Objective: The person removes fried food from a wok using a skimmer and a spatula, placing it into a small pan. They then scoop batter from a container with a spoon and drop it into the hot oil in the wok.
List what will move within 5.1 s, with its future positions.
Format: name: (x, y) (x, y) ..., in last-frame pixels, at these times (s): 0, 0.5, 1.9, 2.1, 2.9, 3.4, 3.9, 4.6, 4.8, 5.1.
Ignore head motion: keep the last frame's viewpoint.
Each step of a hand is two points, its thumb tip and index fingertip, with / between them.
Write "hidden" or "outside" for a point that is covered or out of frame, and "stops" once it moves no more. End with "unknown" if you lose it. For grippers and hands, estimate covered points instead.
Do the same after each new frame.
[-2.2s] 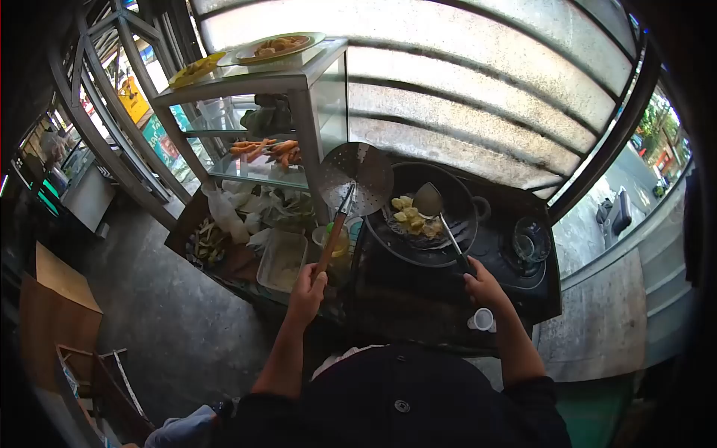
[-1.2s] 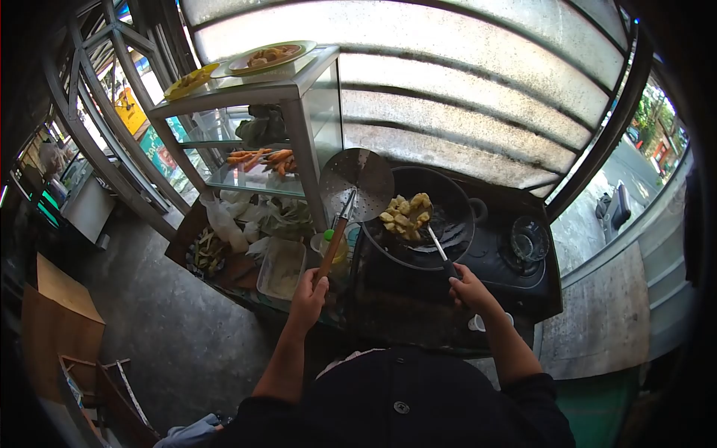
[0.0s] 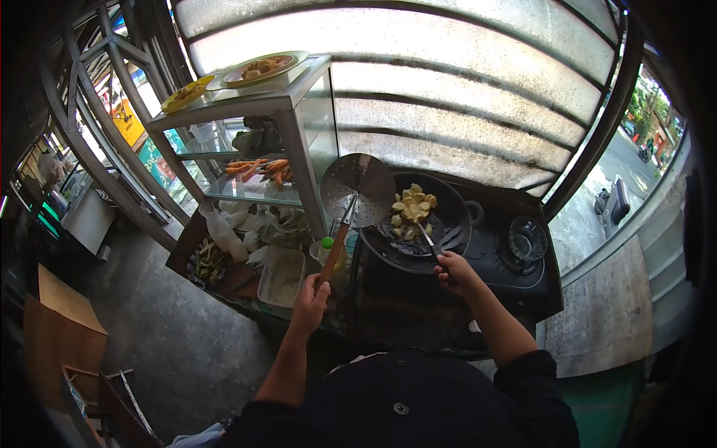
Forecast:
round metal skimmer with wooden handle: (351, 208) (347, 207) (341, 207) (339, 208) (342, 207) (338, 209) (331, 217) (338, 213) (339, 212) (327, 215)
metal spatula with black handle: (426, 235) (442, 232) (441, 223) (457, 226) (427, 242) (429, 226) (461, 226) (429, 241) (422, 237) (459, 226)
batch of golden fried pieces: (412, 209) (410, 226) (406, 224) (405, 225) (400, 220) (395, 226) (404, 226) stops
left hand: (326, 283)/(326, 277) (325, 281)/(325, 276) (320, 282)/(321, 277) (319, 282)/(320, 278) (323, 283)/(323, 277) (318, 285)/(318, 280) (313, 293)/(312, 286) (316, 289)/(316, 282) (316, 287)/(317, 282) (309, 291)/(309, 285)
right hand: (439, 256)/(437, 255) (469, 275)/(468, 258) (469, 275)/(471, 249) (480, 268)/(482, 242) (444, 277)/(443, 265) (443, 270)/(449, 249) (475, 271)/(481, 250) (443, 269)/(439, 263) (446, 271)/(442, 256) (484, 268)/(485, 246)

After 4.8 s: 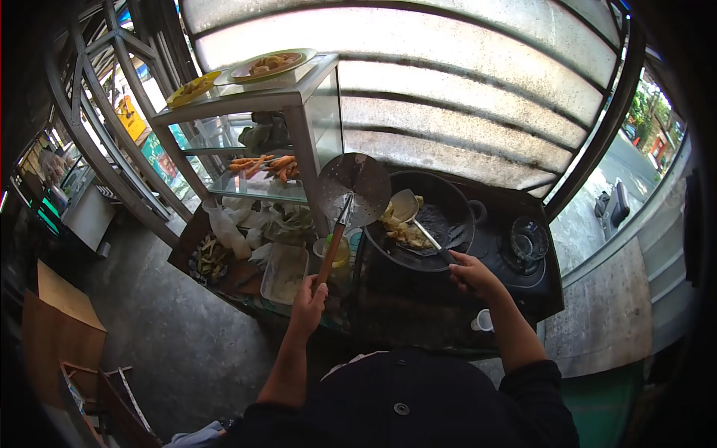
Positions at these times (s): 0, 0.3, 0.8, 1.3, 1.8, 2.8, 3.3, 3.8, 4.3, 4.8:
metal spatula with black handle: (427, 234) (463, 224) (432, 259) (430, 232) (439, 236) (437, 259) (431, 242) (444, 244) (475, 237) (429, 250)
batch of golden fried pieces: (403, 226) (409, 226) (402, 227) (417, 205) (413, 224) (408, 228) (404, 218) (406, 229) (410, 227) (404, 223)
right hand: (451, 268)/(447, 253) (489, 266)/(489, 244) (467, 273)/(460, 271) (443, 256)/(442, 249) (464, 275)/(464, 256) (464, 279)/(458, 274) (453, 281)/(454, 261) (480, 293)/(477, 267) (499, 280)/(498, 259) (453, 269)/(447, 266)

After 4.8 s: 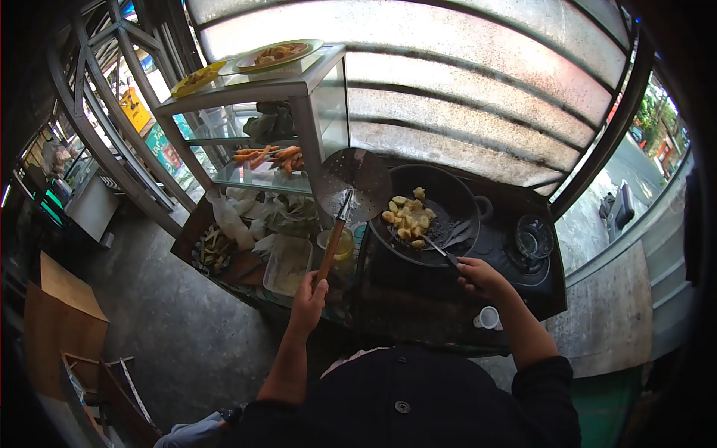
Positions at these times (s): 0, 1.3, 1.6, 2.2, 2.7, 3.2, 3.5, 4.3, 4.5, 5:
round metal skimmer with wooden handle: (346, 203) (349, 200) (351, 201) (358, 197) (401, 212) (391, 207) (383, 202) (383, 193) (371, 187) (395, 207)
metal spatula with black handle: (434, 245) (461, 249) (435, 246) (439, 235) (453, 223) (483, 223) (468, 249) (432, 230) (444, 229) (455, 220)
batch of golden fried pieces: (409, 217) (415, 216) (410, 215) (418, 204) (417, 199) (407, 194) (398, 189) (399, 179) (385, 175) (415, 193)
left hand: (324, 281)/(324, 275) (325, 276)/(324, 270) (327, 276)/(325, 269) (337, 244)/(330, 230) (369, 242)/(373, 239) (355, 240)/(360, 234) (350, 239)/(351, 232) (351, 235)/(350, 226) (344, 232)/(342, 223) (366, 240)/(366, 232)
right hand: (457, 265)/(452, 262) (490, 267)/(488, 256) (459, 263)/(454, 260) (461, 266)/(459, 254) (476, 267)/(476, 242) (504, 255)/(504, 236) (499, 263)/(496, 255) (450, 257)/(451, 249) (466, 260)/(466, 250) (486, 260)/(484, 239)

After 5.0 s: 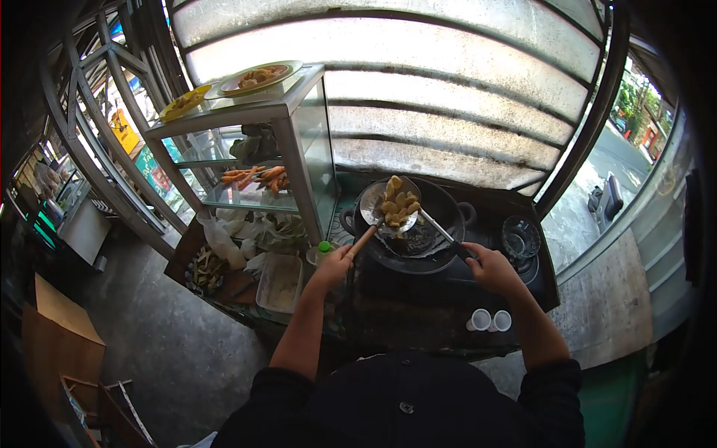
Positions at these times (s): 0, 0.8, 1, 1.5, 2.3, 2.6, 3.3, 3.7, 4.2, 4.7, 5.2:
round metal skimmer with wooden handle: (379, 218) (369, 216) (367, 214) (367, 212) (360, 207) (358, 208) (359, 207) (363, 215) (388, 224) (392, 223) (409, 234)
metal spatula with black handle: (436, 226) (449, 239) (436, 257) (433, 254) (422, 236) (454, 250) (423, 237) (451, 224) (463, 207) (494, 230) (473, 248)
batch of golden fried pieces: (397, 204) (385, 201) (383, 199) (382, 196) (377, 190) (374, 191) (375, 192) (377, 202) (403, 211) (405, 210) (419, 213)
left hand: (352, 252)/(352, 245) (338, 253)/(341, 247) (336, 253)/(339, 247) (335, 250)/(339, 244) (332, 248)/(336, 241) (331, 251)/(334, 243) (332, 250)/(335, 242) (340, 251)/(338, 245) (364, 256)/(362, 250) (366, 265)/(364, 257) (392, 281)/(385, 270)
right hand: (469, 262)/(466, 242) (476, 264)/(472, 253) (473, 269)/(466, 264) (459, 274)/(450, 267) (452, 265)/(447, 252) (492, 264)/(484, 255) (446, 266)/(443, 255) (482, 253)/(476, 241) (489, 259)/(480, 237) (498, 273)/(499, 251) (478, 284)/(465, 270)

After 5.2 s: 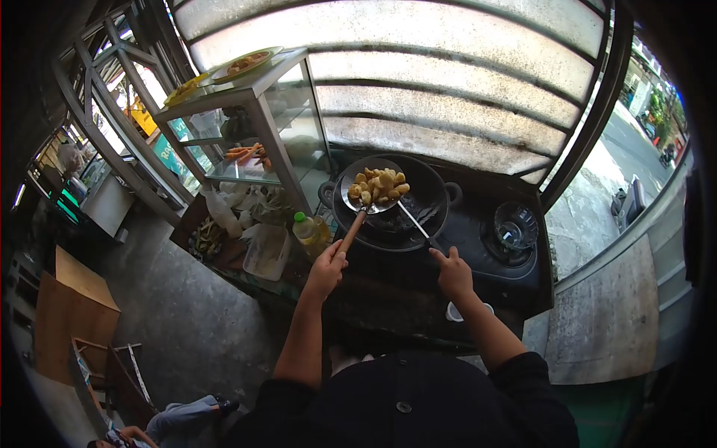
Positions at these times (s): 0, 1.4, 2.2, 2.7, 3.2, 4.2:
round metal skimmer with wooden handle: (366, 206) (377, 187) (403, 206) (417, 213) (422, 214) (415, 207)
metal spatula with black handle: (412, 221) (442, 245) (442, 245) (442, 245) (442, 245) (423, 229)
batch of golden fried pieces: (379, 186) (387, 168) (414, 189) (428, 199) (431, 201) (426, 192)
left hand: (343, 251)/(342, 241) (361, 232)/(359, 222) (386, 247)/(383, 238) (402, 248)/(395, 246) (412, 251)/(405, 239) (401, 241)/(400, 236)
right hand: (447, 268)/(434, 251) (489, 313)/(495, 295) (478, 314)/(477, 305) (486, 319)/(485, 312) (477, 315)/(475, 307) (435, 261)/(444, 256)

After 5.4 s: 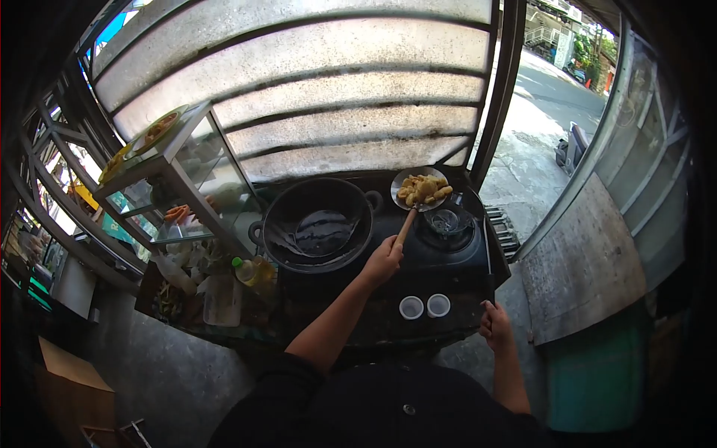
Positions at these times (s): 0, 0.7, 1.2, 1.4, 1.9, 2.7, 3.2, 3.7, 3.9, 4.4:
round metal skimmer with wooden handle: (414, 206) (441, 227) stops
metal spatula with black handle: (487, 252) (474, 234) (374, 224) (337, 242) (311, 250) (301, 254) stops
rectangular plastic batter container: (222, 300) (222, 300) (222, 300) (222, 300) (222, 300) (223, 307) (190, 295) (194, 278) (200, 274) hidden
metal spoon: hidden hidden hidden hidden hidden hidden (186, 286) (182, 280) (212, 263) (289, 237)
batch of golden fried pieces: (423, 189) (447, 214) stops
left hand: (401, 244)/(401, 237) (428, 259)/(424, 256) (349, 320)/(355, 319) (314, 337)/(323, 333) (222, 340)/(230, 343) (209, 321)/(208, 322) (168, 309)/(175, 299) (163, 290)/(180, 283) (167, 281)/(191, 279) unknown
right hand: (488, 302)/(483, 304) (482, 274)/(469, 278) (408, 256)/(396, 265) (368, 259)/(358, 269) (344, 260)/(332, 278) (296, 329)/(298, 324) (193, 279)/(200, 278) (186, 274)/(189, 278) (224, 258)/(223, 263) (292, 240)/(294, 238)

